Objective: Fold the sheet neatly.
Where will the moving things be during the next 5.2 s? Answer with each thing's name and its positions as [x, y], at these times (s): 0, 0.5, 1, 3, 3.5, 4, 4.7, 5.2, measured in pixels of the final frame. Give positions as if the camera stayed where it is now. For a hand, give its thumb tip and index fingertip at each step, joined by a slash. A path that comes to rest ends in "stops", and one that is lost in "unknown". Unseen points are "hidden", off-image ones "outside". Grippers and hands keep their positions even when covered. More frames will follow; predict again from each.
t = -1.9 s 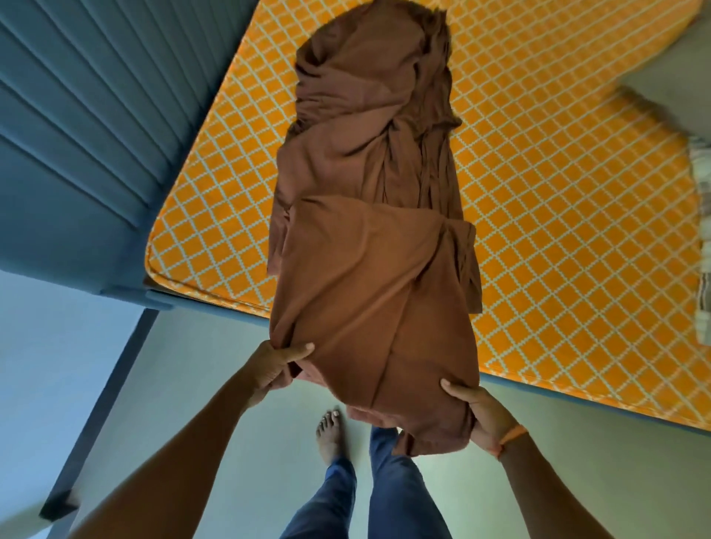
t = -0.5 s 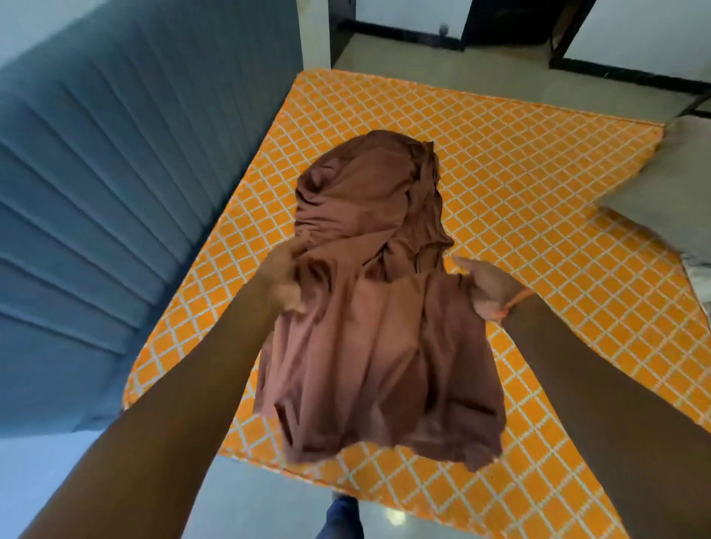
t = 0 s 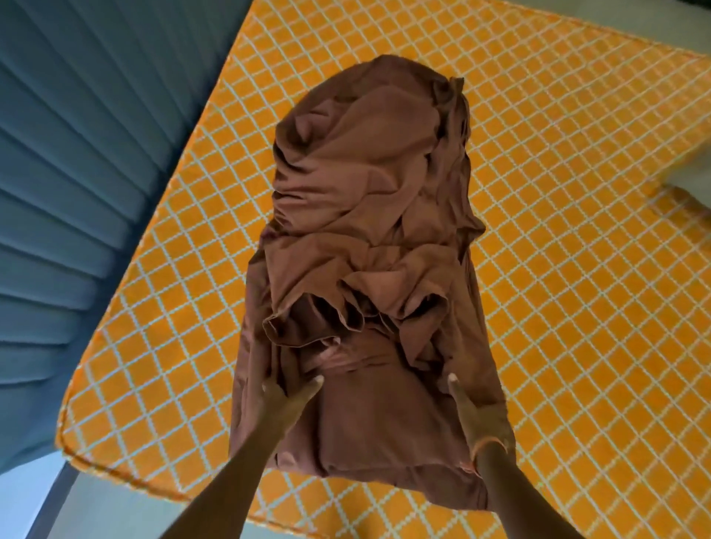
brown sheet: [369, 283] [372, 281] [387, 277] [375, 250] [378, 237] [378, 237] [375, 264] [372, 278]

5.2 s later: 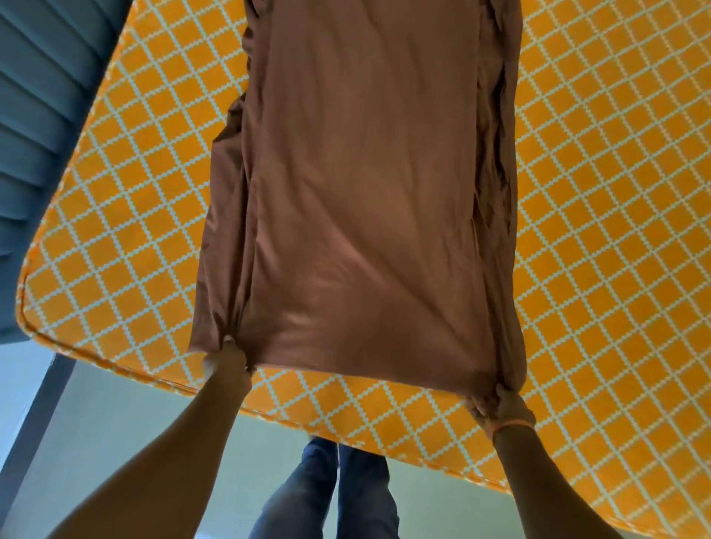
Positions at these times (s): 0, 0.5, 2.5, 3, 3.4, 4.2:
brown sheet: [364, 161] [367, 132] [369, 80] [364, 105] [354, 148] [334, 238]
left hand: [226, 332]/[227, 345] [231, 317]/[213, 325] [290, 165]/[278, 194] [284, 198]/[278, 203] unknown
right hand: [495, 385]/[487, 385] [496, 394]/[507, 384] [466, 169]/[474, 210] [450, 209]/[461, 234] unknown

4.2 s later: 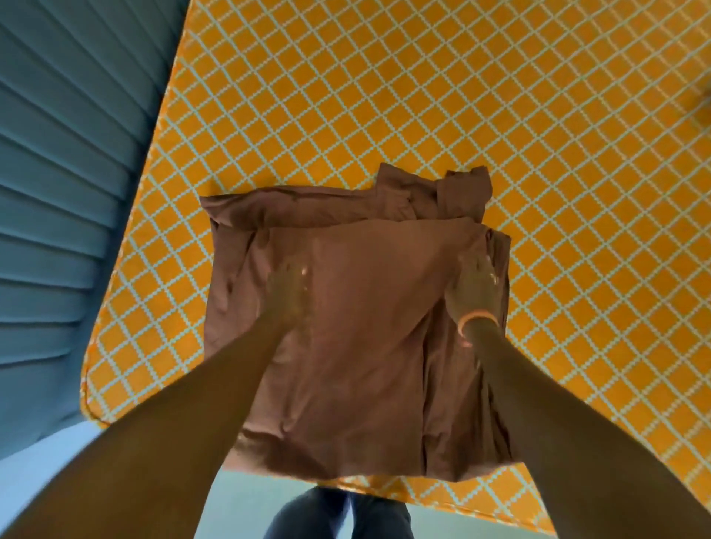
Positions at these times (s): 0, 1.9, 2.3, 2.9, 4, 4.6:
brown sheet: [361, 328] [361, 328] [361, 328] [361, 328] [349, 299] [348, 296]

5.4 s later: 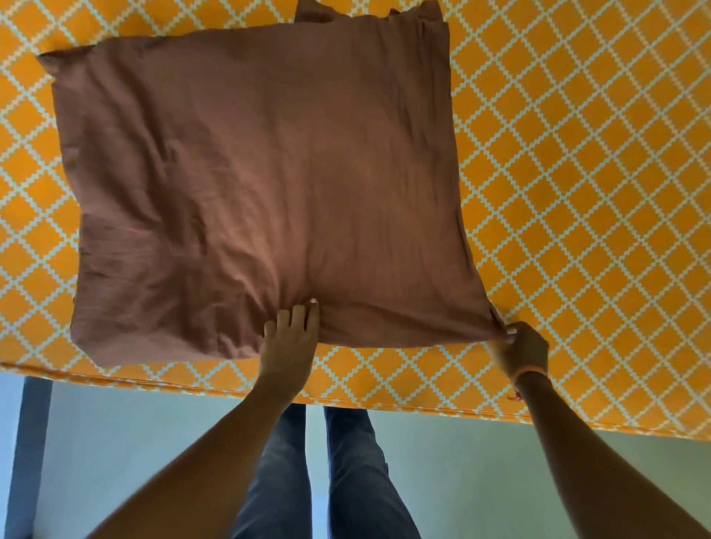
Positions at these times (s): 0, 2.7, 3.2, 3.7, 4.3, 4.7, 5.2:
brown sheet: [269, 191] [252, 215] [252, 215] [251, 227] [256, 244] [258, 257] outside
left hand: [291, 352]/[302, 309] [157, 104]/[102, 64] [145, 113]/[130, 49] [164, 127]/[166, 101] [182, 149]/[182, 123] [182, 148]/[183, 131] outside
right hand: [504, 347]/[502, 336] [340, 96]/[389, 69] [351, 111]/[371, 36] [353, 137]/[367, 112] [305, 139]/[344, 63] [317, 154]/[332, 142] outside

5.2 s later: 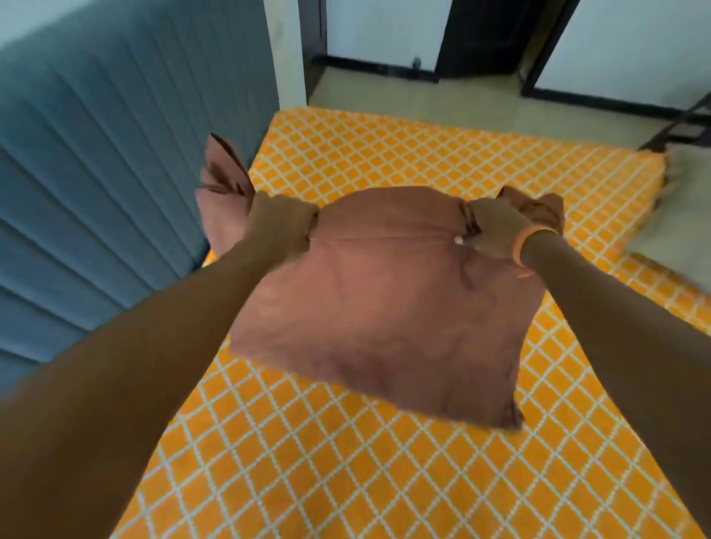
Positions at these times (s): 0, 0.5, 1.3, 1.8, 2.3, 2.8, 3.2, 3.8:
brown sheet: [383, 295] [378, 364] [363, 405] [367, 407] [365, 405] [372, 407] [357, 404] [352, 400]
left hand: [304, 232]/[307, 224] [286, 427]/[288, 419] outside/[366, 484] [375, 513]/[373, 488] [396, 526]/[391, 527] [286, 455]/[277, 460] [266, 477]/[260, 482] [293, 441]/[285, 444]
right hand: [456, 240]/[469, 227] [437, 475]/[425, 445] [428, 526]/[448, 484] [473, 531]/[476, 533] [492, 533]/[500, 537] [349, 475]/[355, 469] [306, 456]/[310, 460] [326, 445]/[332, 442]

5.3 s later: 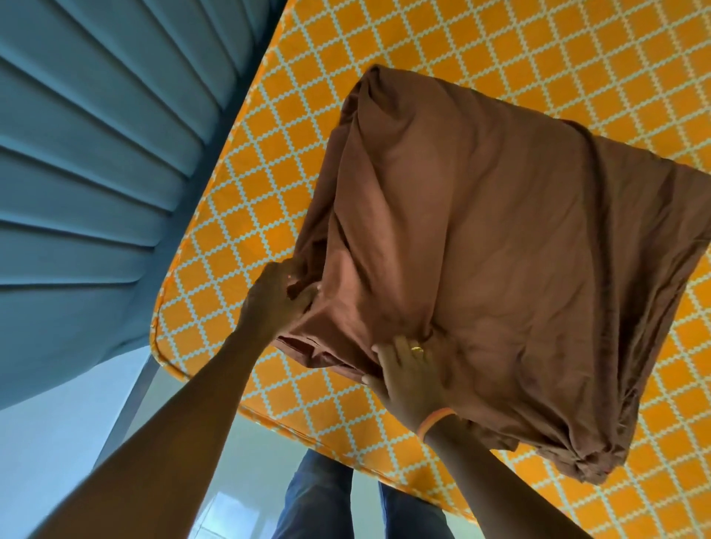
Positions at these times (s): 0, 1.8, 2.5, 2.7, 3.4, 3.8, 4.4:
brown sheet: [483, 272] [442, 266] [471, 269] [471, 284] [457, 281] stops
left hand: [318, 282]/[303, 265] [316, 250]/[303, 237] [412, 359]/[412, 344] [444, 393]/[447, 398] [482, 318]/[438, 237] [491, 318]/[445, 254] [471, 292]/[424, 243]
right hand: [372, 379]/[380, 352] [387, 89]/[372, 80] [627, 275]/[626, 243] [633, 302]/[625, 287] [474, 237]/[524, 191] [472, 227]/[507, 191] [570, 169]/[626, 154]

